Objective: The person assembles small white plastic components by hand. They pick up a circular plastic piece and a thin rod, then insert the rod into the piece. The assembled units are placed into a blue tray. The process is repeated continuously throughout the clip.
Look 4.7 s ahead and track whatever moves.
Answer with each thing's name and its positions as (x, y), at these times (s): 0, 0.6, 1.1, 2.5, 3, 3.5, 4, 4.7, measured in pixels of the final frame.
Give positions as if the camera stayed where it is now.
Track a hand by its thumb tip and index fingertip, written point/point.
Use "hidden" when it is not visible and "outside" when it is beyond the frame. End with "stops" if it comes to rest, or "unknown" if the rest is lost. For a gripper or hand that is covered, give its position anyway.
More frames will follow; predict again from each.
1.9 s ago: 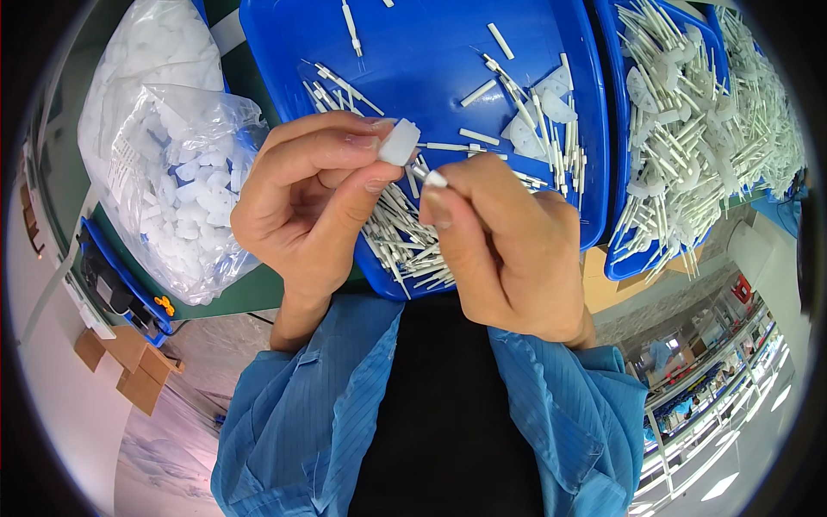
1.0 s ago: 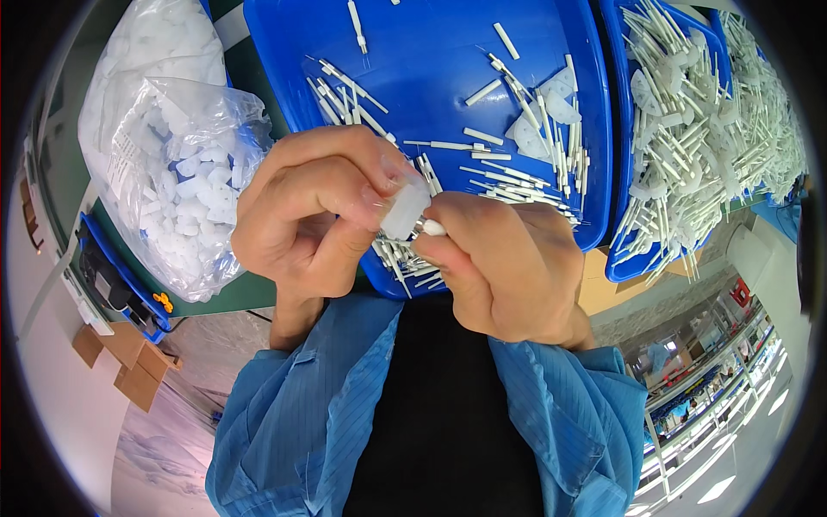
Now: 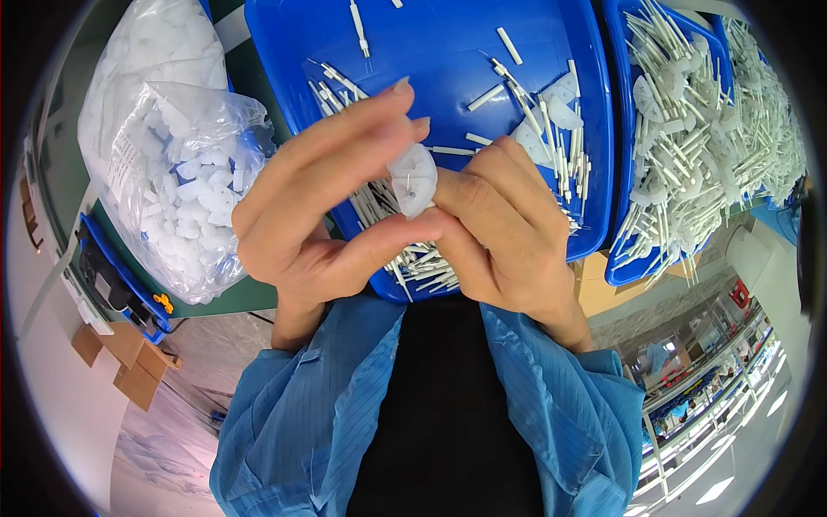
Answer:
white semicircular plastic piece: (413, 180) (413, 169) (415, 176) (375, 139) (392, 137) (413, 145) (418, 186) (440, 186)
thin white rod with metal tip: hidden hidden hidden (385, 220) (393, 220) (419, 214) hidden hidden
thin white rod with metal tip: hidden hidden hidden (482, 184) (449, 196) (443, 173) (439, 203) (461, 208)
left hand: (431, 227)/(396, 138) (437, 210)/(391, 139) (437, 215)/(401, 167) (341, 167)/(344, 121) (353, 154)/(363, 122) (399, 174)/(385, 136) (416, 226)/(381, 173) (445, 229)/(419, 167)
right hand: (419, 219)/(420, 180) (424, 214)/(429, 179) (433, 225)/(434, 190) (485, 200)/(480, 170) (430, 209)/(446, 196) (437, 206)/(443, 183) (420, 231)/(422, 203) (444, 215)/(444, 189)

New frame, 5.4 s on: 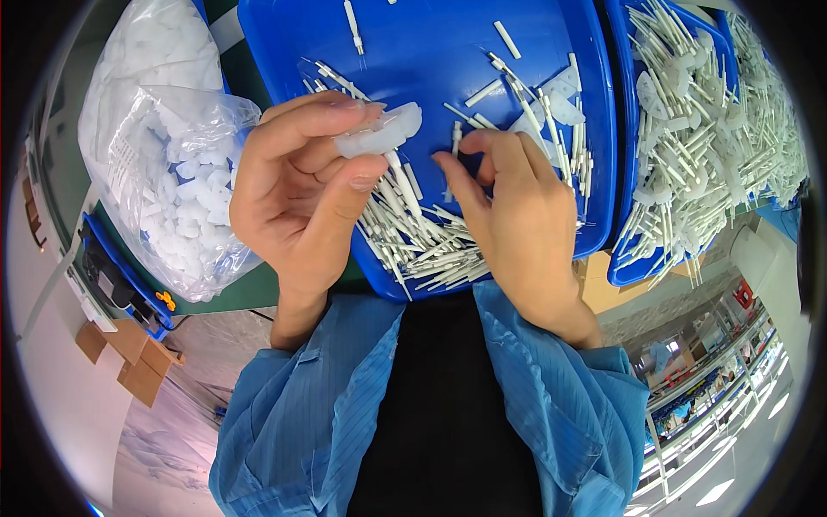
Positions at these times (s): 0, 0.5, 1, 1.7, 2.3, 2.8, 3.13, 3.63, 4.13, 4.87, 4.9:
white semicircular plastic piece: (381, 131) (377, 123) (409, 139) (406, 194) (443, 202) (774, 242) hidden hidden hidden hidden hidden
thin white rod with metal tip: (402, 184) (375, 210) (413, 203) hidden hidden hidden hidden hidden hidden hidden hidden
thin white rod with metal tip: (408, 190) (389, 199) (428, 189) hidden hidden hidden hidden hidden hidden hidden hidden
thin white rod with metal tip: (456, 140) (422, 157) (460, 168) (424, 206) hidden hidden hidden hidden hidden hidden hidden
white semicircular plastic piece: (527, 131) (527, 131) (527, 131) (527, 131) (527, 131) (527, 131) (527, 131) (465, 124) (465, 101) (462, 198) (459, 195)
thin white rod with metal tip: hidden hidden hidden hidden hidden hidden hidden (503, 143) (476, 240) (521, 190) (518, 186)
left hand: (370, 165)/(325, 102) (349, 148)/(343, 110) (391, 166)/(374, 122) (412, 231)/(378, 179) (445, 237)/(406, 201) (437, 290)/(423, 225) (439, 287)/(423, 229) (437, 195)/(414, 162) (420, 180)/(410, 133) (452, 214)/(439, 163) (448, 212)/(436, 162)
right hand: (455, 166)/(482, 161) (429, 176)/(432, 159) (440, 181)/(444, 175) (404, 219)/(423, 189) (425, 218)/(442, 197) (785, 277)/(768, 249) (647, 122)/(639, 98) (504, 146)/(507, 124) (465, 250)/(479, 207) (482, 199)/(493, 157) (481, 203)/(492, 159)

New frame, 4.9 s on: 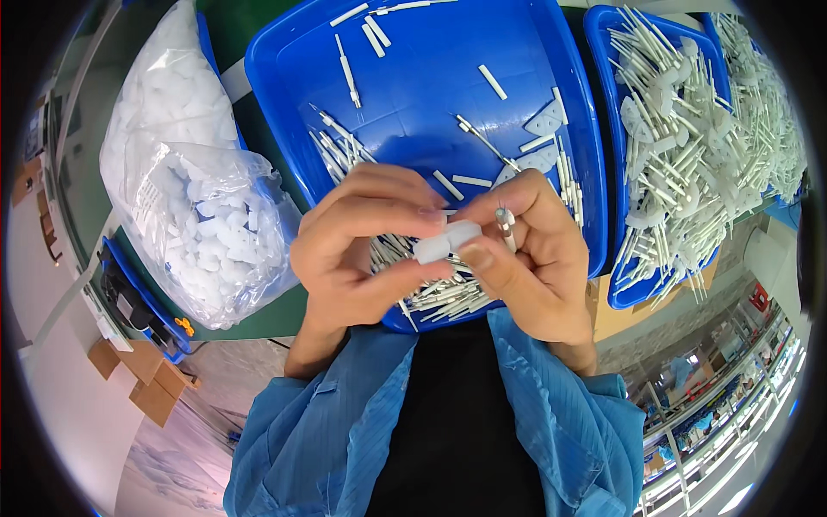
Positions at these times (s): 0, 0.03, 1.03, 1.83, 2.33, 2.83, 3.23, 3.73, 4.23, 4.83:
white semicircular plastic piece: (447, 242) (444, 239) (432, 220) (424, 243) (444, 230) (433, 230) (433, 224) (427, 229) (420, 268) (363, 201)
thin white rod with metal tip: (507, 229) (503, 226) (455, 231) (445, 256) hidden hidden hidden hidden hidden (374, 271)
left hand: (444, 254)/(429, 210) (441, 252)/(426, 209) (429, 241)/(414, 204) (415, 241)/(399, 224) (451, 270)/(419, 218) (445, 272)/(410, 213) (443, 281)/(416, 221) (445, 272)/(413, 244) (443, 311)/(412, 277) (336, 221)/(350, 173)
right hand: (471, 240)/(480, 200) (469, 243)/(478, 202) (446, 254)/(443, 252) (425, 265)/(437, 251) (443, 260)/(443, 228) (437, 259)/(439, 234) (438, 262)/(440, 237) (442, 262)/(439, 241) (477, 232)/(483, 229) (478, 218)/(487, 208)

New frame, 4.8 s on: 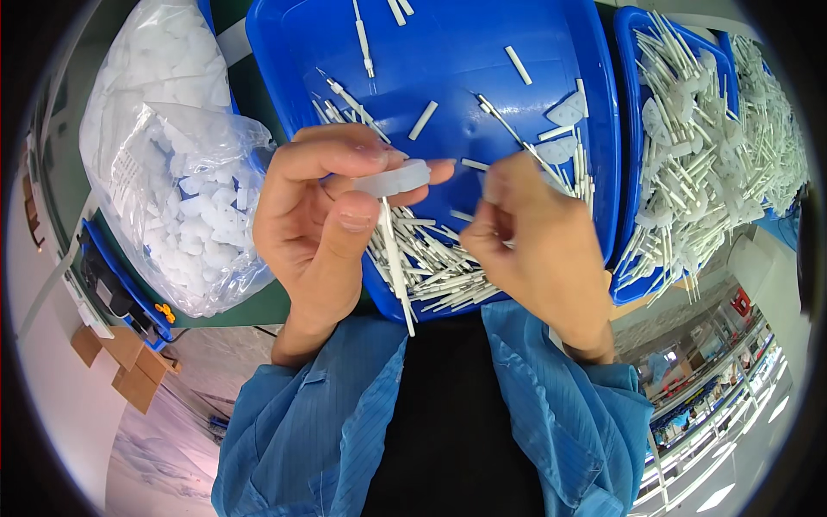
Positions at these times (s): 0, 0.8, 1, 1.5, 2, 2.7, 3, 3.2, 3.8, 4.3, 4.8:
white semicircular plastic piece: (392, 180) (417, 186) (418, 182) (431, 276) (385, 202) (402, 196) (421, 192) (420, 195) (432, 195) (447, 188) (300, 181)
thin white rod with metal tip: (395, 262) (412, 270) (413, 267) (389, 341) (310, 281) (364, 284) (411, 273) (405, 287) (437, 275) (437, 273) (317, 288)
thin white rod with metal tip: (492, 185) (468, 219) (483, 229) (465, 196) (455, 241) (438, 239) (451, 225) (475, 244) (478, 243) (480, 243) hidden
left hand: (355, 202)/(369, 147) (384, 203)/(379, 160) (387, 202)/(375, 159) (375, 294)/(397, 225) (303, 194)/(342, 160) (343, 199)/(337, 166) (370, 218)/(354, 182) (365, 218)/(352, 181) (416, 236)/(375, 200) (429, 229)/(396, 189) (230, 258)/(205, 158)
right hand: (490, 206)/(504, 197) (462, 235)/(462, 216) (480, 224)/(472, 204) (466, 216)/(461, 189) (449, 239)/(445, 222) (438, 241)/(436, 225) (439, 249)/(453, 232) (448, 254)/(461, 239) (459, 249)/(461, 249) (464, 245)/(463, 239) (450, 105)/(413, 56)

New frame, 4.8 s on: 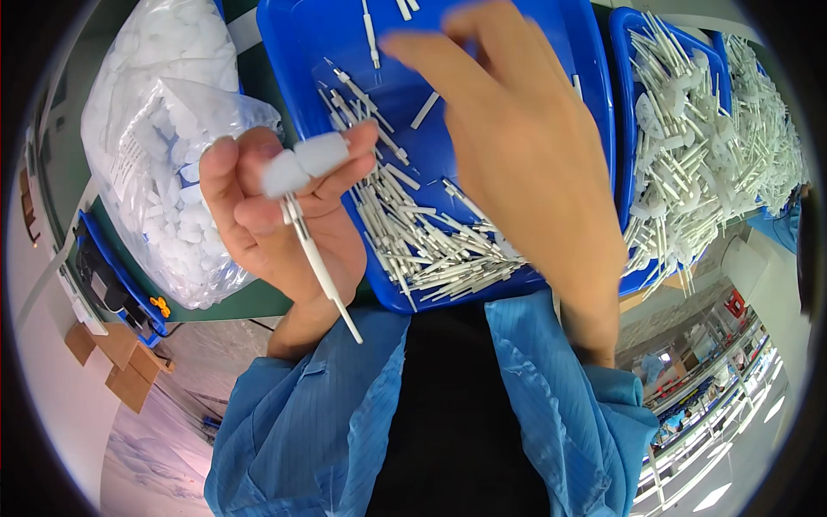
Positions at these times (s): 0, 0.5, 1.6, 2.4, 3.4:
white semicircular plastic piece: (305, 163) (348, 128) (451, 188) (456, 220) (453, 206)
thin white rod with metal tip: (319, 268) (338, 226) (451, 232) hidden hidden
thin white rod with metal tip: hidden (456, 164) (477, 212) (464, 245) hidden
left hand: (234, 237)/(213, 139) (287, 151)/(295, 99) (458, 247)/(406, 176) (450, 271)/(421, 212) (457, 261)/(420, 181)
right hand: (448, 96)/(414, 49) (467, 168)/(471, 149) (455, 232)/(463, 215) (428, 250)/(450, 216) (435, 236)/(438, 203)

